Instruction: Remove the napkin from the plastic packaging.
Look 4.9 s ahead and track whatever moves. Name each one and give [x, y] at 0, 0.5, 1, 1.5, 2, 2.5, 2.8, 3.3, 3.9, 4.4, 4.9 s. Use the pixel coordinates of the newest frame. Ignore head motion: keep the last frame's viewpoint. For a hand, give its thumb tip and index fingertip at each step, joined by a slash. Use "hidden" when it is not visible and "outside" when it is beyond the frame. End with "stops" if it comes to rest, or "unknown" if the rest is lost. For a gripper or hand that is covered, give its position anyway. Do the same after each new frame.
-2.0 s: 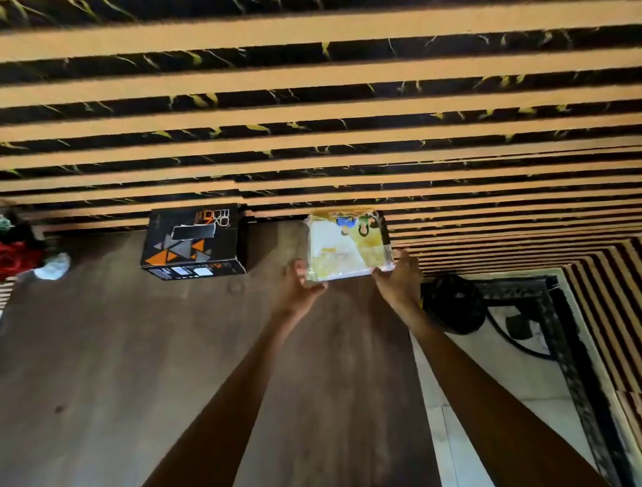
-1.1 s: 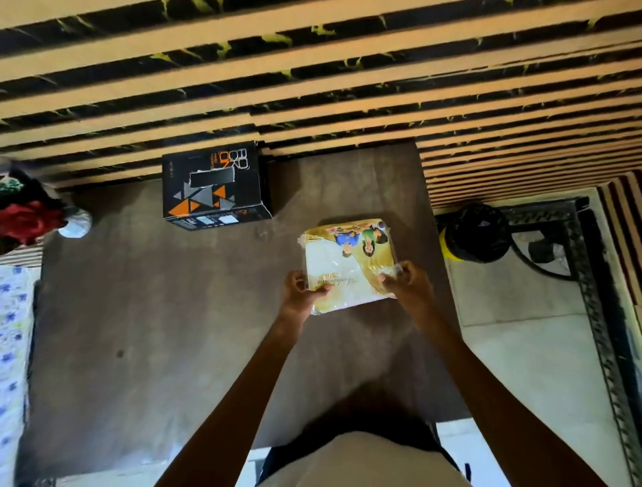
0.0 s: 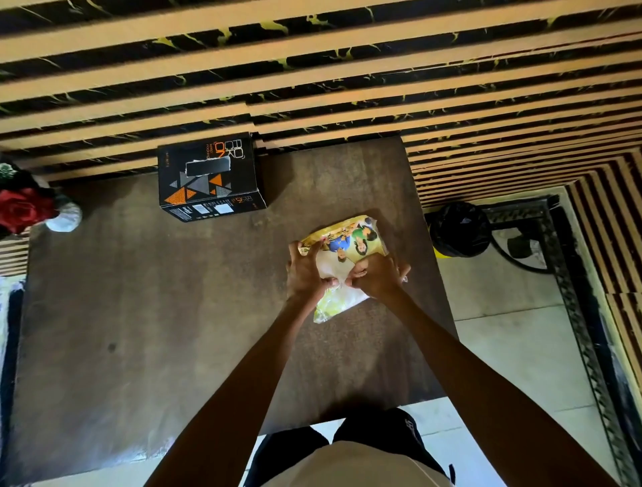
yellow and clear plastic packaging: [341, 261] [344, 264] [351, 265] [352, 266] [352, 266] [353, 267] [354, 268] [351, 268] [360, 279] [364, 279] [352, 281]
white napkins with orange border: [337, 269] [343, 272] [348, 270] [348, 270] [348, 270] [348, 268] [349, 269] [349, 275] [358, 286] [364, 290] [359, 294]
left hand: [339, 283]/[320, 241] [339, 282]/[318, 244] [357, 322]/[354, 294] [360, 314]/[356, 307] [358, 309]/[344, 300] [365, 303]/[363, 295] [365, 299]/[360, 286] [323, 280]/[310, 279] [313, 270]/[314, 276] [300, 271]/[310, 282] [300, 279]/[297, 280]
right hand: [347, 276]/[358, 273] [357, 290]/[364, 288] [393, 333]/[390, 321] [392, 320]/[394, 315] [384, 329]/[383, 302] [368, 289]/[373, 293] [368, 279]/[375, 286] [373, 276]/[372, 277] [383, 277]/[378, 278] [381, 283]/[378, 280] [370, 283]/[371, 276]

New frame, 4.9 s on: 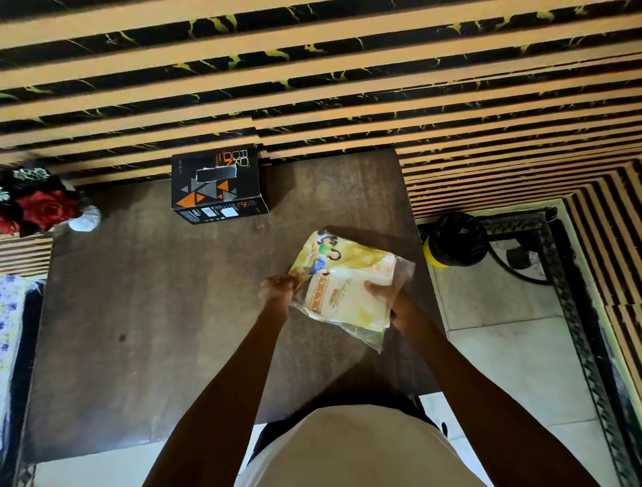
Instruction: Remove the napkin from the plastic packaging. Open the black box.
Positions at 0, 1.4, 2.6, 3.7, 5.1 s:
yellow and clear plastic packaging: [346, 281] [317, 263] [365, 248] [370, 248] [370, 248]
white napkins with orange border: [351, 291] [392, 316] [363, 319] stops
left hand: [297, 278]/[295, 279] [338, 299]/[327, 262] [335, 283]/[339, 277] [334, 308]/[327, 293] [275, 215]/[253, 184]
right hand: [361, 282]/[363, 277] [401, 312]/[407, 299] [372, 310]/[382, 289] [350, 303]/[364, 284] [343, 283]/[344, 278]

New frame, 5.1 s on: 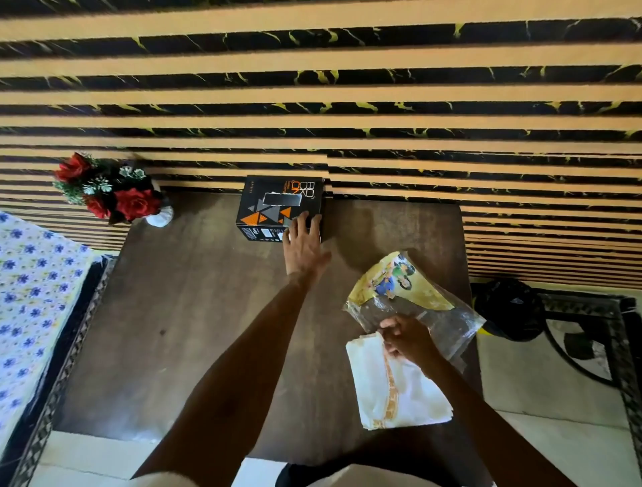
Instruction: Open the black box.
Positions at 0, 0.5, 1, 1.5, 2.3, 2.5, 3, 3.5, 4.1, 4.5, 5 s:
black box with orange triangles: [280, 208] [282, 209] [315, 285] [319, 300] [323, 295] [325, 294] [321, 293] [311, 288] [303, 277] [304, 273] [305, 267]
left hand: [328, 250]/[314, 216] [324, 229]/[295, 207] [358, 333]/[330, 289] [356, 336]/[336, 305] [353, 342]/[339, 309] [349, 337]/[338, 308] [349, 333]/[332, 309] [338, 316]/[321, 301] [315, 317]/[312, 285] [292, 338]/[286, 298] [299, 328]/[321, 299]
right hand: [382, 333]/[383, 328] [370, 329]/[376, 321] [372, 315]/[375, 306] [363, 326]/[367, 317] [361, 331]/[372, 313] [358, 334]/[381, 302] [353, 333]/[374, 312] [355, 333]/[363, 329] [377, 341]/[365, 327] [371, 338]/[362, 327] [371, 338]/[360, 330]

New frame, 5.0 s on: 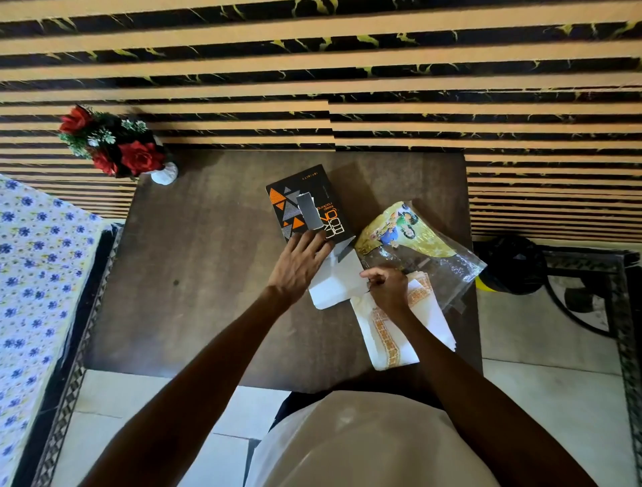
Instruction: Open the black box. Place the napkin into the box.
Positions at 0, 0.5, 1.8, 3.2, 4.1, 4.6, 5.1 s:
white napkins with orange border: [402, 323] [402, 323] [402, 325] [407, 321] [351, 300] [341, 299] [347, 294]
left hand: [305, 272]/[325, 244] [320, 246]/[359, 230] [386, 333]/[372, 305] [368, 297]/[348, 283] [324, 292]/[329, 260] [327, 295]/[332, 268] [327, 289]/[336, 265]
right hand: [374, 282]/[363, 275] [378, 285]/[364, 274] [412, 286]/[407, 277] [415, 325]/[412, 296] [369, 311]/[368, 290] [360, 310]/[356, 282] [366, 313]/[363, 288]

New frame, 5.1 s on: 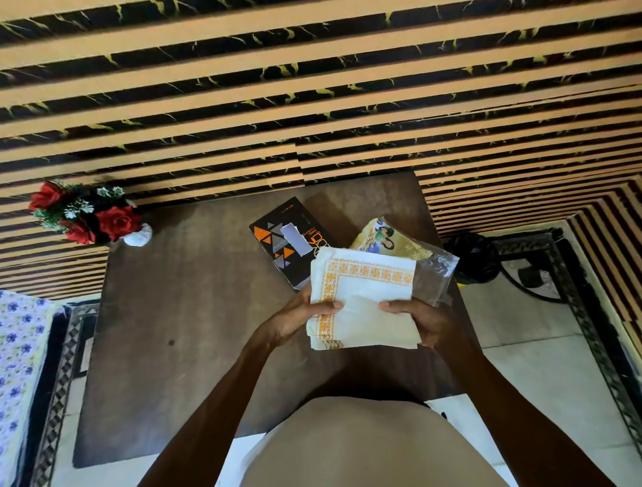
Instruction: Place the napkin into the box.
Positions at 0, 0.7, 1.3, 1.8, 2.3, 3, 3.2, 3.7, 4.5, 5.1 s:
white napkins with orange border: [363, 300] [343, 301] [382, 272] [361, 286] [343, 283] [337, 293] [335, 290] [333, 292] [320, 297] [318, 295]
black box with orange triangles: [292, 237] [292, 235] [298, 240] [297, 230] [285, 238] [279, 257] [276, 263] [273, 276] [274, 283] [274, 283]
left hand: [340, 303]/[341, 281] [312, 280]/[299, 268] [311, 301]/[314, 287] [323, 281]/[317, 266] [308, 290]/[305, 272] [299, 314]/[310, 295] [303, 316]/[308, 289] [308, 328]/[312, 295] [303, 305]/[292, 279] [299, 307]/[292, 280]
right hand: [385, 312]/[369, 296] [358, 318]/[350, 306] [383, 281]/[378, 276] [364, 303]/[370, 284] [345, 294]/[348, 276] [343, 275]/[345, 284] [341, 271]/[345, 276] [328, 271]/[334, 282] [321, 271]/[318, 283] [301, 301]/[315, 284]

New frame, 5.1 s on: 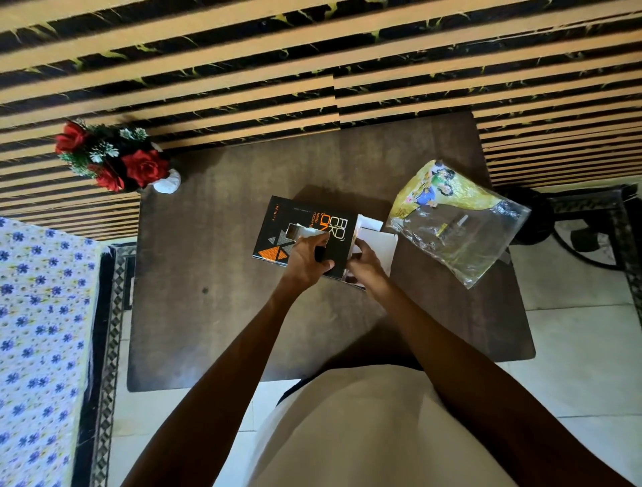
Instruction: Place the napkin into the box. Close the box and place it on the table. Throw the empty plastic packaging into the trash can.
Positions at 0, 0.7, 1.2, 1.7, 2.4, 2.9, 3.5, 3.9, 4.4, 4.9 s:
black box with orange triangles: [306, 238] [305, 239] [303, 242] [297, 240] [303, 243] [296, 242] [298, 243] [302, 243] [297, 226] [287, 157]
left hand: [333, 265]/[325, 236] [330, 266]/[329, 239] [336, 273]/[323, 235] [340, 273]/[324, 237] [345, 268]/[348, 215] [327, 266]/[326, 228] [324, 260]/[322, 234] [281, 239]/[263, 221] [275, 270]/[261, 226] [262, 185]/[249, 156]
right hand: [334, 259]/[349, 241] [335, 274]/[352, 246] [383, 261]/[398, 241] [365, 266]/[351, 257] [363, 239]/[368, 225] [345, 241]/[354, 224] [349, 244]/[357, 225] [333, 244]/[339, 238] [322, 252]/[342, 221] [313, 177]/[334, 151]

